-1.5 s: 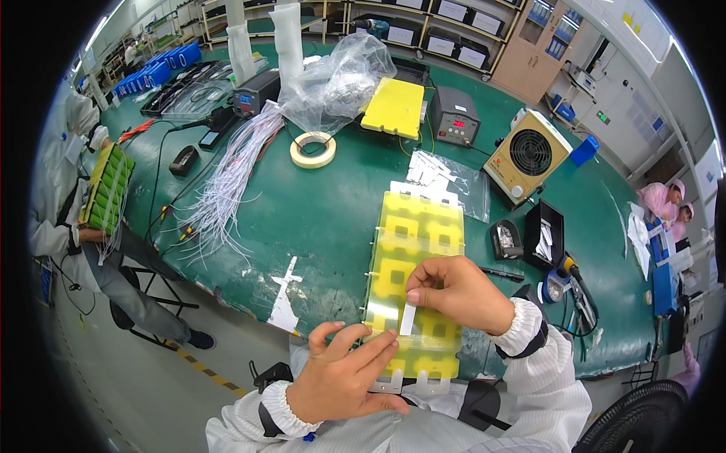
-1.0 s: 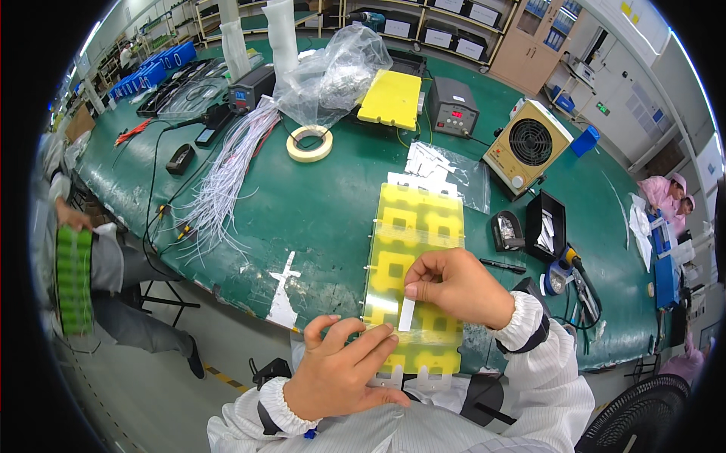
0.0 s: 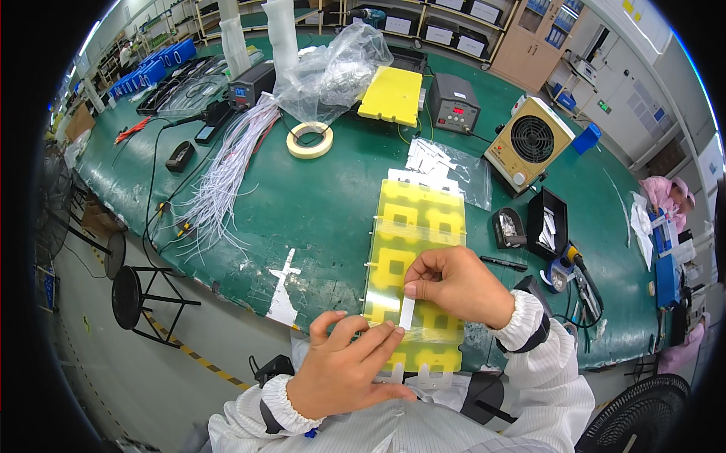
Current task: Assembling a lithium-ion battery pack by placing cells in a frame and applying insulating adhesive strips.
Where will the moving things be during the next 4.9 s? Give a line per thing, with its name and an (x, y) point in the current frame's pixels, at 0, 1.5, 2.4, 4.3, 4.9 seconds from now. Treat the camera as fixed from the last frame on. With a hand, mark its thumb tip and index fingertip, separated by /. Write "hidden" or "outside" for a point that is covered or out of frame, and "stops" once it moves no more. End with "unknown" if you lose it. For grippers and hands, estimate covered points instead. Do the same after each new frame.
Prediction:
left hand: (415, 397)/(394, 335) (418, 391)/(394, 336) (420, 395)/(396, 337) (346, 406)/(359, 381) (272, 280)/(285, 289)
right hand: (408, 290)/(413, 289) (406, 290)/(411, 288) (410, 315)/(411, 285) (543, 236)/(544, 236) (476, 183)/(481, 183)

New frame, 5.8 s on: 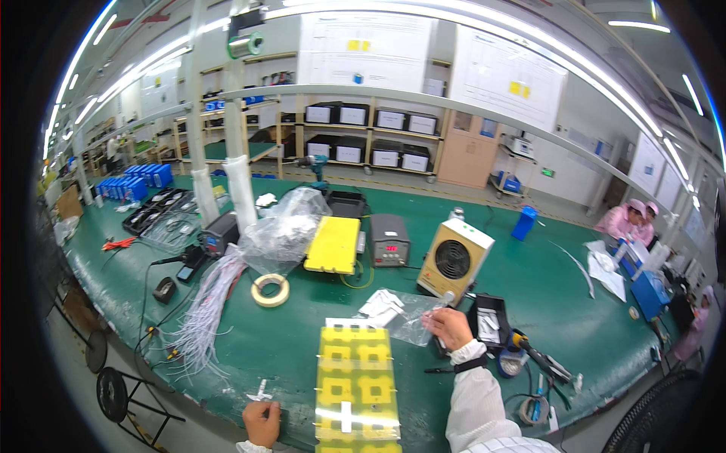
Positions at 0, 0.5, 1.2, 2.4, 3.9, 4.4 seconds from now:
clear plastic bag of white strips: (404, 314) (379, 316) (405, 318) (408, 338) stops
left hand: (274, 405)/(273, 411) (255, 399)/(257, 406) (275, 402)/(272, 408) outside/(339, 438) unknown
right hand: (435, 311)/(430, 312) (371, 331)/(379, 311) (401, 318)/(404, 318) (377, 426)/(374, 406) (370, 431)/(363, 417) (369, 432)/(363, 419)

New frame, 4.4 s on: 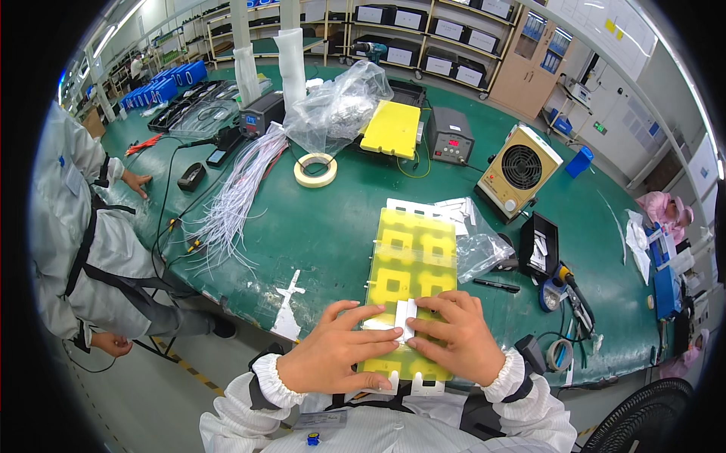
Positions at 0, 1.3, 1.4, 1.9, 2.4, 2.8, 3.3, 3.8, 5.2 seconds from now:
white adhesive strip: (411, 318) (409, 319) (409, 319) (409, 320) (421, 357) (432, 393) (427, 402) (434, 405) (375, 370)
small black plastic bin: (539, 246) (539, 246) (539, 246) (539, 246) (539, 246) (539, 246) (539, 246) (539, 246) (547, 222)
left hand: (387, 389)/(394, 346) (394, 358)/(398, 337) (398, 378)/(397, 343) (402, 378)/(403, 339) (395, 382)/(393, 357) (422, 397)/(413, 350) (423, 405)/(422, 362) (422, 404)/(420, 364) (372, 397)/(369, 349)
right hand: (418, 343)/(415, 326) (479, 246)/(479, 239) (457, 265)/(455, 260) (412, 318)/(416, 298) (418, 374)/(424, 361) (455, 417)/(458, 399) (443, 428)/(437, 417) (456, 433)/(459, 424) (539, 223)/(538, 233)

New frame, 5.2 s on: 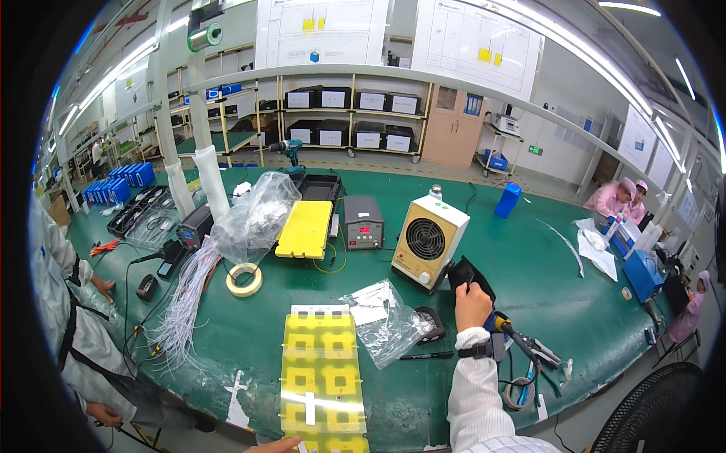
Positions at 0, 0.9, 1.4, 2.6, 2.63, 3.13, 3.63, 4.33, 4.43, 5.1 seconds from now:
white adhesive strip: (303, 448) outside outside outside outside outside outside outside outside (357, 413)
small black plastic bin: (471, 282) (474, 242) stops
white backing paper piece: hidden hidden hidden hidden hidden hidden (471, 352) (467, 331) stops
left hand: outside/(297, 432) outside/(307, 424) outside/(321, 437) outside/(335, 441) outside/(335, 441) outside/(335, 436) outside/(335, 435) outside outside outside/(312, 447)
right hand: (465, 284)/(468, 294) outside outside outside outside outside (459, 353)/(462, 352) outside outside (369, 398)/(366, 387)

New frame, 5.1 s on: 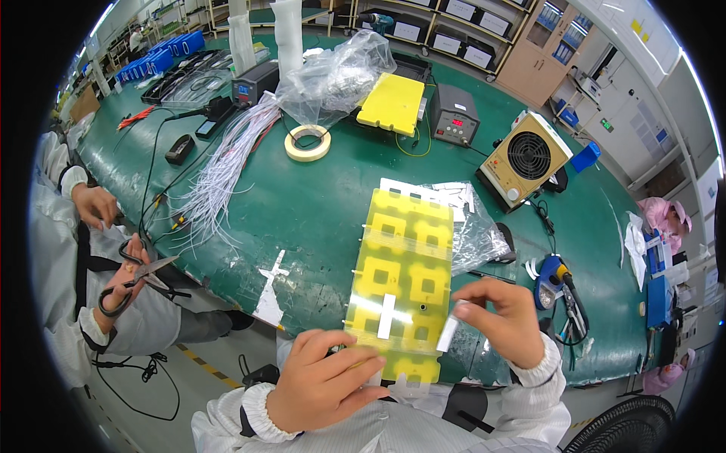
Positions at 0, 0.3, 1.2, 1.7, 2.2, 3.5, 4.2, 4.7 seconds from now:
white adhesive strip: (448, 332) (417, 321) stops
left hand: (380, 396)/(376, 368) (401, 405)/(382, 357) (407, 404)/(392, 353) (412, 402)/(400, 350) (406, 394)/(396, 346) (388, 381)/(384, 329) (376, 333)/(379, 323) (379, 333)/(381, 323)
right hand: (458, 314)/(456, 298) (422, 310)/(421, 299) (416, 311)/(417, 299) (417, 310)/(416, 300) (419, 309)/(413, 299) (405, 290)/(422, 248) (427, 335)/(424, 330) (418, 341)/(421, 333)

